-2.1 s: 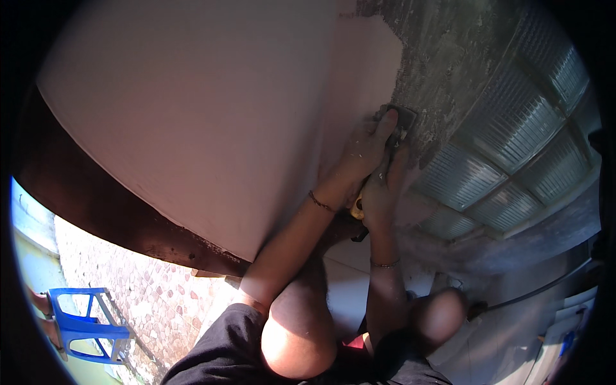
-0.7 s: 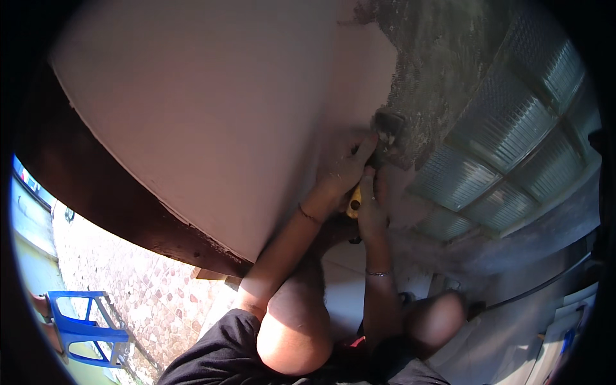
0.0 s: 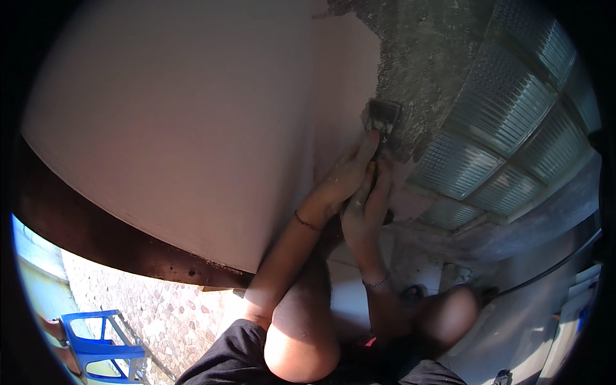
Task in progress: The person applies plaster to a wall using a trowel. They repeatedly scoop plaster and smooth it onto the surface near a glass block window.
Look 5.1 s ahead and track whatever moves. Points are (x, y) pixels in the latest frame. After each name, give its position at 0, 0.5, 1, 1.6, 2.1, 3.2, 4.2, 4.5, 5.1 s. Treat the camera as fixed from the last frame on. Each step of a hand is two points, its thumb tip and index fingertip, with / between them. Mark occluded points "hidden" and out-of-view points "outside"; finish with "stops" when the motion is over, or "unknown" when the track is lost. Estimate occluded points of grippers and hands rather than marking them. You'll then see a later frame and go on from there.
metal scraper with yellow and black handle: (376, 148) (377, 148) (374, 150) (375, 151) (377, 145) (391, 116) (379, 148) (380, 146) (381, 135)
left hand: (374, 132)/(386, 161) (379, 125)/(380, 154) (377, 114)/(379, 145) (372, 128)/(372, 154) (370, 116)/(371, 148) (377, 95)/(390, 109) (376, 112)/(387, 135) (377, 111)/(387, 132) (377, 107)/(387, 128)
right hand: (368, 175)/(376, 153) (363, 173)/(372, 152) (364, 168)/(375, 146) (366, 173)/(371, 158) (357, 173)/(372, 149) (383, 134)/(383, 121) (363, 167)/(380, 135) (367, 162)/(386, 132) (369, 154)/(380, 130)

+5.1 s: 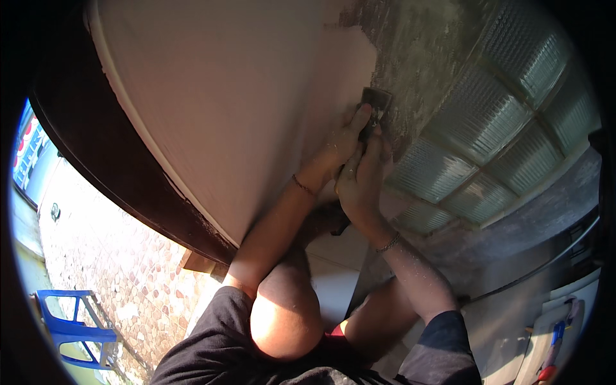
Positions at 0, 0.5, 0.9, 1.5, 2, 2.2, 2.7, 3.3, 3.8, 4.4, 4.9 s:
left hand: (365, 109)/(372, 129) (364, 110)/(372, 131) (369, 109)/(375, 131) (368, 101)/(375, 124) (369, 102)/(376, 128) (369, 100)/(375, 125) (369, 97)/(377, 124) (371, 91)/(379, 117) (367, 96)/(378, 122) (368, 94)/(379, 117) (370, 94)/(380, 116)
right hand: (353, 149)/(365, 130) (353, 150)/(367, 130) (356, 148)/(368, 127) (357, 144)/(367, 127) (356, 145)/(374, 122) (358, 146)/(367, 129) (358, 140)/(375, 121) (359, 133)/(378, 113) (358, 138)/(375, 119) (363, 139)/(365, 125) (364, 135)/(373, 118)

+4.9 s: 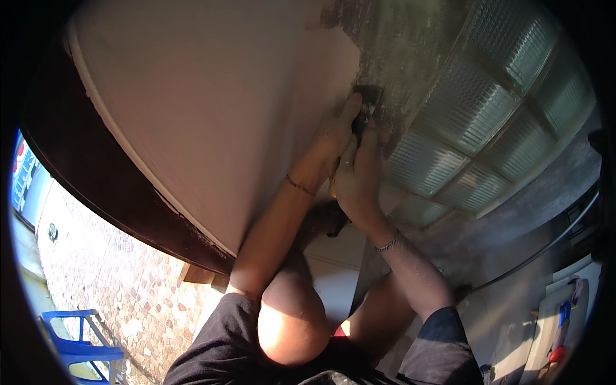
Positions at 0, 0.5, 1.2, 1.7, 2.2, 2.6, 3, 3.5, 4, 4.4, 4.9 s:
metal scraper with yellow and black handle: (358, 130) (359, 126) (359, 124) (362, 133) (403, 158) (410, 146) (360, 158) (349, 157) (355, 124) (368, 127) (372, 116)
left hand: (356, 95)/(368, 115) (359, 84)/(371, 110) (358, 85)/(369, 108) (351, 113)/(366, 134) (370, 187)/(374, 174) (367, 153)/(376, 153) (355, 134)/(368, 143) (346, 123)/(354, 129) (361, 130)/(346, 103) (378, 134)/(350, 92) (373, 119)/(353, 86)
right hand: (352, 136)/(360, 118) (351, 130)/(364, 115) (347, 133)/(367, 110) (355, 146)/(362, 141) (393, 157)/(402, 155) (401, 165)/(404, 164) (351, 172)/(355, 168) (337, 179)/(341, 172) (341, 160)/(351, 137) (341, 167)/(345, 147) (337, 163)/(348, 137)

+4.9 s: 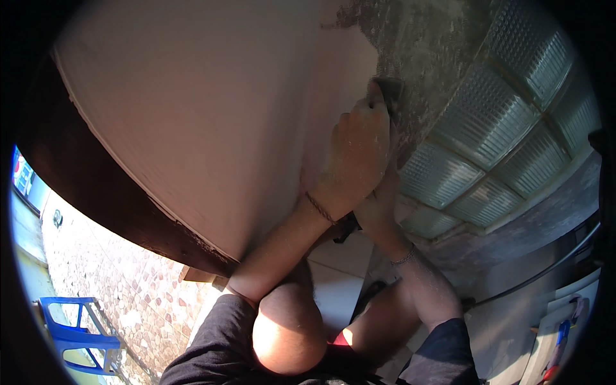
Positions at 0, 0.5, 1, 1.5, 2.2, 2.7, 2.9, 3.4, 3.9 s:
left hand: (388, 126)/(369, 90) (390, 122)/(375, 91) (391, 125)/(374, 92) (392, 118)/(374, 80) (395, 122)/(378, 92) (397, 111)/(380, 84) (397, 112)/(379, 83) (398, 110)/(379, 77) (387, 101)/(370, 92)
right hand: (348, 171)/(361, 143) (357, 161)/(374, 130) (361, 156)/(371, 134) (361, 154)/(373, 128) (369, 153)/(373, 134) (372, 147)/(377, 124) (371, 147)/(375, 124) (376, 141)/(376, 128) (381, 143)/(380, 129)

